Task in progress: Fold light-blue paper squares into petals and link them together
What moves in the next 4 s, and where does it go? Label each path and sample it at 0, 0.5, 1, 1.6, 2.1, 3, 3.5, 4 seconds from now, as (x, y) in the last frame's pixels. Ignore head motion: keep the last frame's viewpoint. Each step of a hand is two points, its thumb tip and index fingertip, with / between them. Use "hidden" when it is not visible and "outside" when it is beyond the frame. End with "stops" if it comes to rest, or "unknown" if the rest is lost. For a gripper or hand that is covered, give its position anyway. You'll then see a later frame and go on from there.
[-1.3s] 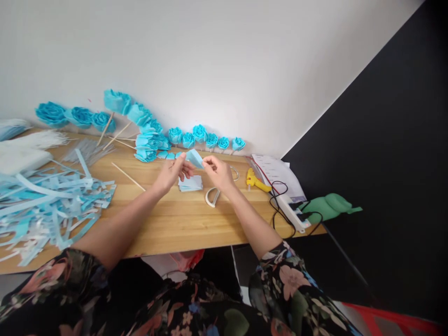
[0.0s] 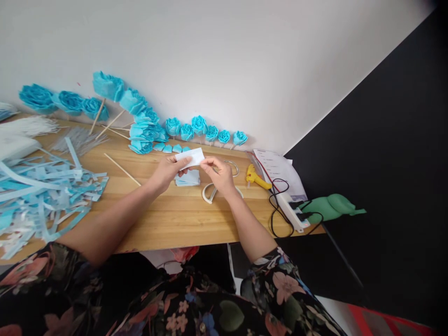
right hand: (202, 164)/(200, 165) (203, 163)/(203, 161) (200, 164)/(203, 147) (202, 163)/(203, 150) stops

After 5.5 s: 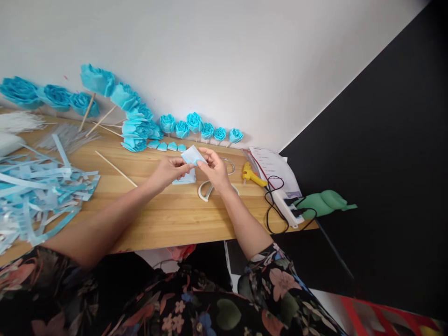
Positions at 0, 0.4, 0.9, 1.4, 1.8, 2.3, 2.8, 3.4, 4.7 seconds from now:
light-blue paper square: (193, 156) (196, 157) (197, 159) (198, 166) (191, 167) (192, 167) (192, 168) (195, 164) (197, 161)
right hand: (197, 161)/(198, 149) (194, 164)/(193, 149) (196, 162)/(194, 154) (194, 163)/(195, 162) (199, 167)/(194, 166) (199, 167)/(194, 166) (198, 166)/(192, 163) (193, 164)/(192, 155) (198, 160)/(196, 151)

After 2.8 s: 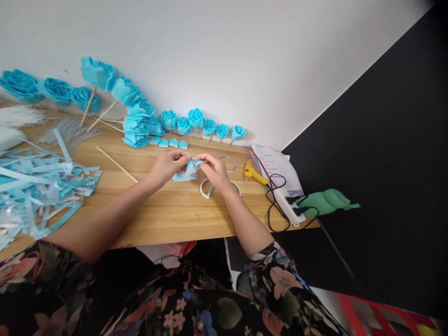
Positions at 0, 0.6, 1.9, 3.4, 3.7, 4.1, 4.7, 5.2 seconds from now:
light-blue paper square: (193, 164) (197, 161) (198, 157) (194, 155) (193, 153) (193, 154) (195, 155) (194, 161)
left hand: (194, 157)/(188, 163) (193, 158)/(190, 163) (194, 160)/(190, 170) (194, 157)/(186, 167) (192, 155)/(185, 165) (195, 158)/(187, 167) (198, 160)/(190, 169) (199, 165)/(190, 170)
right hand: (200, 163)/(193, 160) (195, 161)/(194, 152) (200, 156)/(198, 147) (204, 155)/(199, 144) (197, 163)/(193, 157) (197, 160)/(196, 160) (197, 161)/(196, 147) (197, 159)/(194, 153)

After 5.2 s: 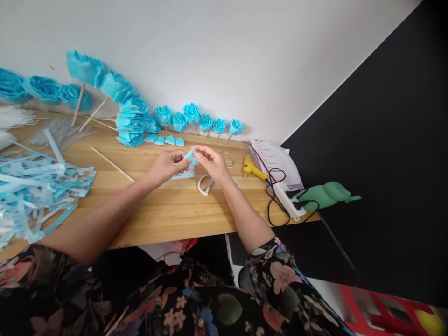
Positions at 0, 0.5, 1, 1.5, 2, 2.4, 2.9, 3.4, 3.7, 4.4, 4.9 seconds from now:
right hand: (194, 156)/(190, 149) (193, 158)/(192, 155) (198, 155)/(191, 153) (192, 159)/(191, 160) (196, 157)/(187, 159) (200, 151)/(192, 146) (194, 155)/(194, 157) (192, 155)/(192, 154) (194, 152)/(192, 155) (195, 153)/(197, 157) (195, 153)/(197, 157)

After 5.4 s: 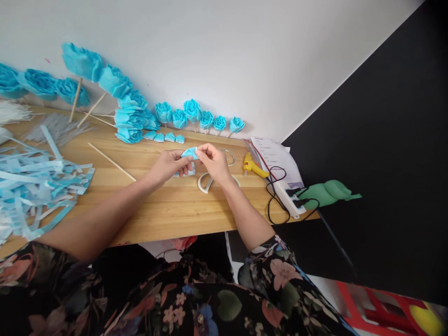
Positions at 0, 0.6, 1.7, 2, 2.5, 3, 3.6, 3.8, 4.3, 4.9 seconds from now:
left hand: (197, 158)/(191, 166) (192, 149)/(187, 157) (195, 155)/(189, 161) stops
right hand: (196, 151)/(197, 154) (194, 152)/(193, 156) (195, 153)/(197, 158) (209, 142)/(206, 145) (227, 163)/(223, 162) (217, 163)/(217, 166) (222, 156)/(223, 157) (217, 155)/(218, 155) (198, 150)/(199, 153) (194, 153)/(194, 155)

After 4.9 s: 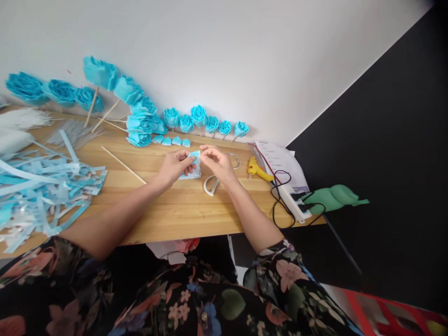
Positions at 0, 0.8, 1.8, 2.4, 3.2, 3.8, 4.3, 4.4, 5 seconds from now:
light-blue paper square: (195, 158) (196, 159) (198, 161) (196, 154) (196, 154) (197, 154) (198, 153) (198, 154) (204, 161)
right hand: (200, 157)/(201, 159) (202, 156)/(202, 159) (202, 157)/(202, 159) (201, 158)/(202, 148) (230, 147)/(226, 143) (218, 167)/(218, 167) (222, 164)/(220, 166) (222, 164)/(220, 166) (231, 157)/(226, 157)

